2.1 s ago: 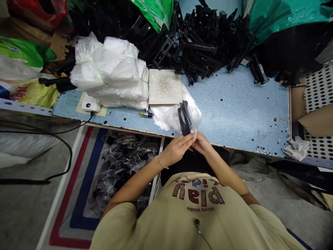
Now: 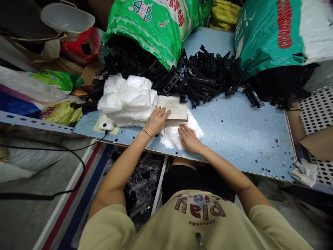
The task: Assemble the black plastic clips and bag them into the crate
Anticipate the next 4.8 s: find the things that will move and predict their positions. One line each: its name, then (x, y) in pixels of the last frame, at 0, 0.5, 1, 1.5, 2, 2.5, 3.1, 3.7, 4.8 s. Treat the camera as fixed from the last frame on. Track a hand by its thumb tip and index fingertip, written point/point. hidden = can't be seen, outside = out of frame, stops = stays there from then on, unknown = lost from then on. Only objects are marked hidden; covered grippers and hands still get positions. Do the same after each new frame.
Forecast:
black plastic clip: hidden hidden (234, 97) (249, 137) (231, 136) (233, 132) (226, 134) (255, 144) (255, 144)
black plastic clip: hidden hidden (243, 118) (243, 118) (243, 118) (243, 118) (243, 118) (230, 129) (223, 143)
left hand: (162, 120)/(171, 112) (161, 129)/(171, 121) (190, 127)/(194, 118) (236, 141)/(230, 139) (225, 131)/(221, 130) (226, 132)/(221, 131) (221, 132)/(210, 124) (227, 129)/(225, 121) (229, 137)/(227, 133)
right hand: (182, 140)/(177, 130) (207, 98)/(203, 90) (233, 102)/(226, 110) (250, 130)/(238, 131) (217, 155)/(217, 150) (222, 147)/(219, 155) (219, 142)/(223, 156) (239, 128)/(222, 138) (235, 137)/(237, 143)

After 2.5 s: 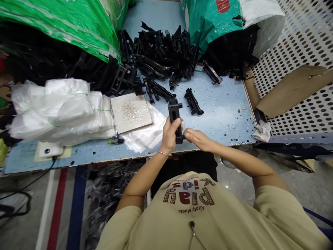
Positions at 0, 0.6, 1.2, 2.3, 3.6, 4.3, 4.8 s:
black plastic clip: (175, 121) (176, 123) (202, 128) stops
black plastic clip: (194, 102) (194, 102) (185, 116) (181, 132) hidden (188, 135) (188, 135)
black plastic clip: (212, 73) (212, 73) (212, 73) (212, 73) (212, 73) (186, 117) (175, 122)
left hand: (181, 120)/(180, 119) (181, 120)/(171, 114) (182, 116)/(184, 107) (186, 124)/(187, 119) unknown
right hand: (182, 136)/(186, 143) (183, 130)/(190, 142) (197, 111)/(186, 125) (193, 122)/(198, 126) (194, 103)/(193, 102) (205, 110)/(198, 117) (184, 120)/(186, 128)

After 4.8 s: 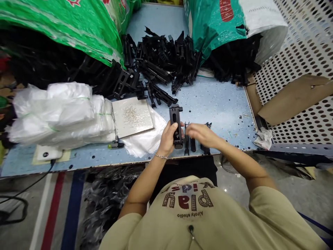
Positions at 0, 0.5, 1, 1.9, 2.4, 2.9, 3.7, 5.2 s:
black plastic clip: (176, 126) (178, 124) hidden hidden (203, 134) stops
black plastic clip: (164, 96) (164, 96) (164, 96) (174, 128) (179, 126) (169, 131) (189, 138) (189, 135)
black plastic clip: hidden hidden hidden hidden hidden hidden (176, 83) (167, 132)
left hand: (178, 121)/(182, 124) (182, 133)/(179, 123) unknown
right hand: (187, 127)/(188, 133) (181, 139)/(187, 148) (179, 128)/(182, 138) (189, 125)/(185, 134) (187, 119)/(189, 131) (180, 142)/(182, 146) (172, 92)/(177, 89) (178, 147)/(182, 143)

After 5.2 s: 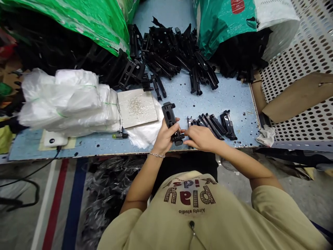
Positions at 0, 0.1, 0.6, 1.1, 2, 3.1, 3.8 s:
black plastic clip: (172, 124) (175, 126) (170, 132) (169, 142) (184, 140) (176, 136) (170, 131)
left hand: (181, 123)/(176, 119) (181, 125)/(177, 121) (177, 134)/(173, 127) (172, 140)/(174, 137) (163, 145)/(163, 147) (160, 136)/(160, 140) (161, 137)/(156, 137)
right hand: (183, 138)/(186, 136) (182, 145)/(186, 140) (178, 142)/(184, 153) (176, 150)/(179, 155) (188, 158)/(185, 155) (179, 152)/(175, 147) (171, 145)/(168, 142)

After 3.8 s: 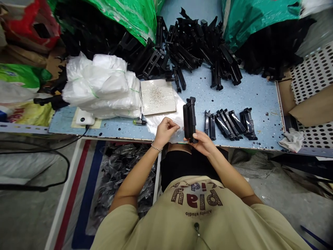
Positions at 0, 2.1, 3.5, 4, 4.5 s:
black plastic clip: (224, 125) (224, 125) (224, 125) (224, 125) (216, 121)
black plastic clip: (210, 126) (206, 126) (181, 127) hidden hidden
right hand: (190, 134)/(186, 132) (209, 136)/(211, 127) (185, 141)/(185, 139) (201, 133)/(197, 129) (217, 128)/(215, 120)

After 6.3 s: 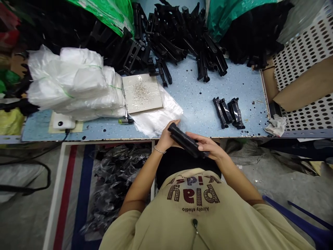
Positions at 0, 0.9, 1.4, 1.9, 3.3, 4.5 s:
black plastic clip: (223, 112) (223, 112) (221, 110) (206, 114) (181, 124) (167, 122)
black plastic clip: (184, 140) (174, 130) hidden hidden hidden hidden
clear plastic bag: (172, 130) (175, 123) hidden hidden hidden hidden
clear plastic bag: hidden hidden hidden hidden (161, 120) (170, 121)
left hand: (177, 132)/(180, 121) (172, 141)/(171, 127) unknown
right hand: (199, 145)/(190, 134) (173, 152)/(168, 135) (220, 119)/(229, 109) (206, 123)/(209, 118) (190, 126)/(182, 134) (171, 140)/(172, 135)

